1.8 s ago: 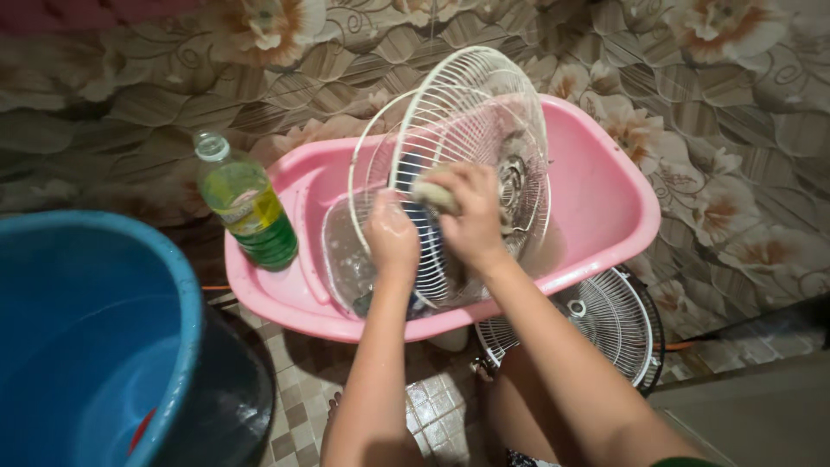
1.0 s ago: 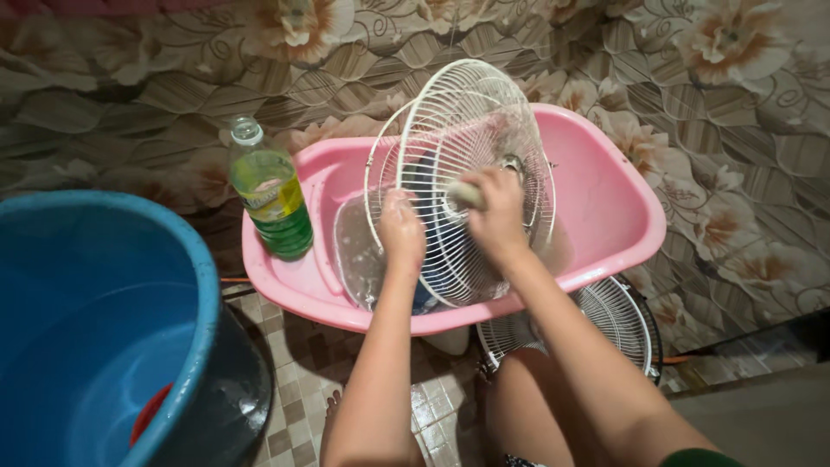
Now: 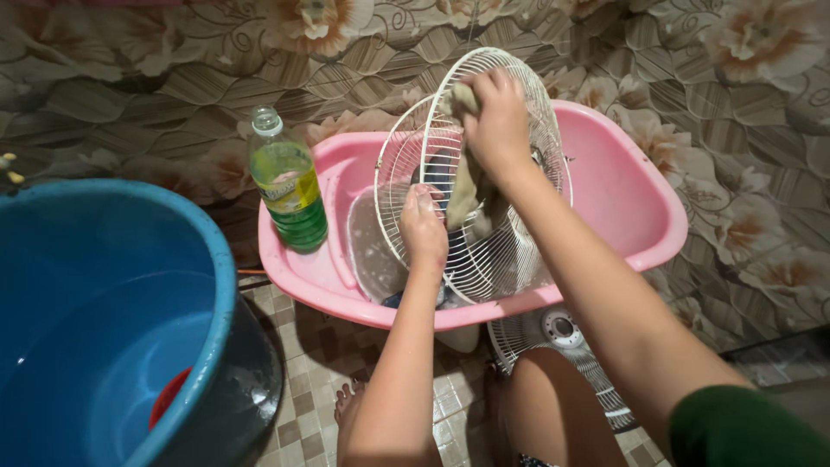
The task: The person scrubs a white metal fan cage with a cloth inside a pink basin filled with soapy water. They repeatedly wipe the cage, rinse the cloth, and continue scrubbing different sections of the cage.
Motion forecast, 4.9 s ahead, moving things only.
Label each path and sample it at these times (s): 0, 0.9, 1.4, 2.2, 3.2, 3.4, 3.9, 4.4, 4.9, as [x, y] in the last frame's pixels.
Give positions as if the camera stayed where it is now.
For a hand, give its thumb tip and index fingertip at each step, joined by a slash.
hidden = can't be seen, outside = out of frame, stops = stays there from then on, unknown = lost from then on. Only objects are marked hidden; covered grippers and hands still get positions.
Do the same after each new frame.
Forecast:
white wire fan cage: [493, 175] [479, 183] [470, 192] [492, 176] [508, 174] stops
grey-green cloth: [467, 156] [499, 212] [460, 230] [482, 136] [525, 140] [483, 177] [451, 167] [459, 182] [506, 201]
left hand: [420, 188]/[437, 195] [405, 203]/[406, 206] [392, 209]/[397, 208] [402, 183]/[406, 194] [424, 168]/[428, 175] [425, 161]/[430, 166] [421, 163]/[427, 162] [421, 163]/[438, 184] [425, 169]/[439, 191]
right hand: [465, 120]/[465, 95] [496, 196]/[507, 170] [468, 229]/[487, 201] [484, 158]/[477, 119] [523, 142]/[502, 132] [476, 177]/[467, 180] [463, 189]/[448, 155] [473, 217]/[472, 195] [495, 204]/[487, 180]

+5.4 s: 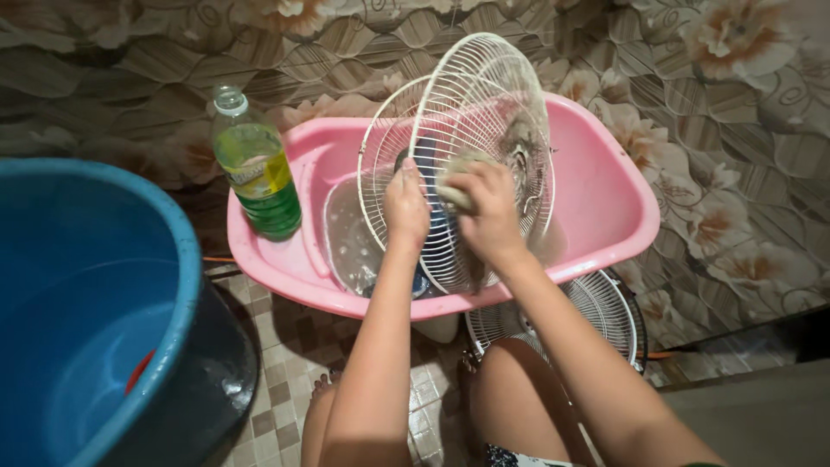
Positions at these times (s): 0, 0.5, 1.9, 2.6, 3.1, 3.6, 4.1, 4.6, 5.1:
white wire fan cage: [480, 162] [484, 163] [495, 164] [498, 162] [499, 166] [494, 170] [500, 164] [520, 154] [504, 162]
grey-green cloth: [456, 188] [477, 193] [469, 164] [511, 169] [501, 160] [513, 177] [496, 194] [458, 174] [462, 193]
left hand: [408, 161]/[427, 189] [412, 166]/[432, 190] [432, 169]/[442, 172] [434, 164]/[443, 173] [435, 170]/[441, 188] [425, 173]/[434, 176] [436, 170]/[447, 177] [450, 176]/[461, 174] [429, 178]/[438, 178]
right hand: [472, 212]/[458, 188] [477, 200]/[466, 177] [461, 161]/[462, 139] [503, 156]/[503, 133] [501, 154]/[499, 133] [510, 170]/[516, 148] [489, 191]/[484, 166] [457, 187]/[462, 171] [480, 215]/[474, 190]

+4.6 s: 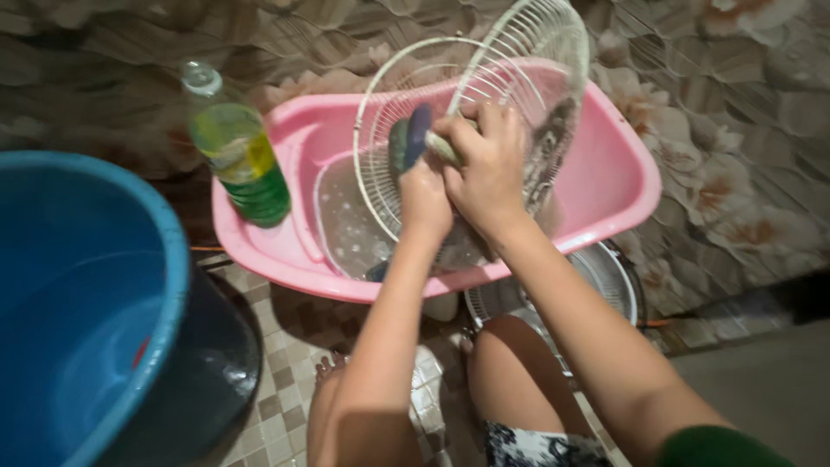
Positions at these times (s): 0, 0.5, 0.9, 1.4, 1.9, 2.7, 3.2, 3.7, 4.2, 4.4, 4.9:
white wire fan cage: [512, 123] [496, 133] [491, 136] [489, 135] [494, 142] [465, 152] [466, 129] [450, 149] [436, 141] [451, 139] [464, 142]
grey-green cloth: [447, 148] [453, 169] [466, 185] [448, 105] [483, 143] [463, 140] [535, 228] [535, 42] [447, 107] [429, 85] [450, 95]
left hand: [440, 151]/[451, 149] [418, 154]/[427, 154] [417, 152]/[427, 159] [403, 160]/[425, 177] [413, 157]/[418, 164] [379, 171]/[384, 177] [371, 113]/[369, 114] [363, 110]/[361, 113] [351, 148]/[355, 143] [363, 147]/[368, 145] [383, 149]/[389, 159]
right hand: [447, 163]/[451, 144] [473, 191]/[465, 165] [475, 215]/[469, 190] [429, 142]/[411, 120] [443, 100]/[438, 77] [470, 160]/[465, 129] [567, 228]/[563, 214] [520, 41]/outside [441, 126]/[443, 91] [382, 30]/[383, 3] [409, 52]/[404, 20]

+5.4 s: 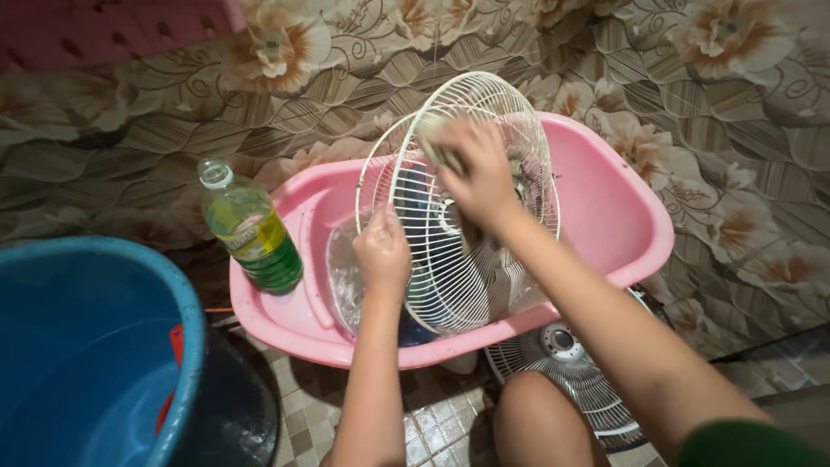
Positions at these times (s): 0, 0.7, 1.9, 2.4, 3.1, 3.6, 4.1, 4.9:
white wire fan cage: [469, 201] [448, 209] [444, 215] stops
grey-green cloth: [449, 158] [443, 203] [452, 206] [461, 181] [454, 186] [457, 189] [446, 217] [451, 228]
left hand: [390, 212]/[395, 210] [364, 224]/[374, 233] [355, 224]/[363, 233] [400, 226]/[349, 238] [401, 222]/[339, 235] [400, 222]/[342, 239] stops
right hand: [449, 169]/[447, 148] [432, 224]/[429, 204] [464, 190]/[461, 173] [464, 196]/[455, 188] [442, 175]/[445, 159] [454, 191]/[451, 179] [454, 224]/[446, 211] [455, 220]/[434, 200]

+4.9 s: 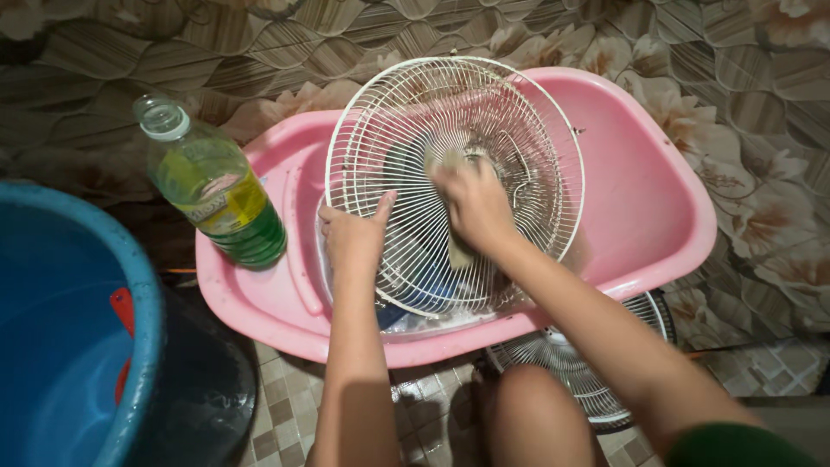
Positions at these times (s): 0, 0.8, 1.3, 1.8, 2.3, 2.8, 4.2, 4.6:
white wire fan cage: [444, 187] [437, 187] [441, 190] [446, 187] [470, 168] [447, 182] [483, 187] [525, 193]
grey-green cloth: [454, 208] [471, 194] [479, 208] [494, 219] [557, 199] [559, 258] [491, 166] [528, 144]
left hand: [395, 195]/[323, 213] [389, 194]/[321, 212] [392, 195]/[318, 212] [390, 196]/[321, 208] [333, 169]/[345, 176] [313, 160]/[319, 182] [368, 174]/[374, 180] [400, 175]/[398, 196]
right hand: [458, 198]/[437, 172] [464, 213]/[429, 182] [463, 216]/[419, 184] [445, 200]/[421, 163] [607, 167]/[616, 146] [551, 237]/[560, 228] [482, 178]/[482, 154] [429, 99]/[439, 79]

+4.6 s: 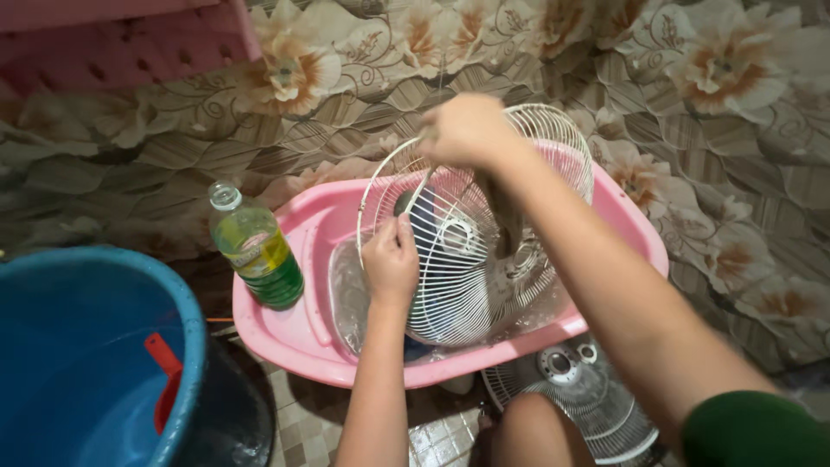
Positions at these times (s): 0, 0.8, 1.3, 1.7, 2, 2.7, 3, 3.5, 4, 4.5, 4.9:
white wire fan cage: [497, 224] [487, 208] [463, 229] [485, 218] [477, 224] [474, 225] [477, 223] [459, 225] [451, 228] [447, 224] [460, 238]
grey-green cloth: [493, 188] [493, 103] [485, 210] [508, 146] [480, 188] [476, 210] [486, 173] [551, 192] [556, 256] [561, 308] [558, 161]
left hand: [400, 218]/[400, 234] [400, 194]/[402, 212] [383, 204]/[386, 221] [393, 213]/[397, 212] [395, 214]/[400, 226] [391, 224]/[394, 233] [391, 232]/[395, 240] [370, 229]/[370, 222] [367, 202]/[361, 205] [352, 204]/[351, 210] [384, 170]/[379, 177]
right hand: [416, 162]/[424, 148] [523, 21]/[531, 25] [474, 218]/[476, 202] [426, 124]/[432, 113] [458, 172]/[455, 140] [481, 179]/[488, 162] [482, 154]/[492, 143] [585, 161]/[592, 152] unknown

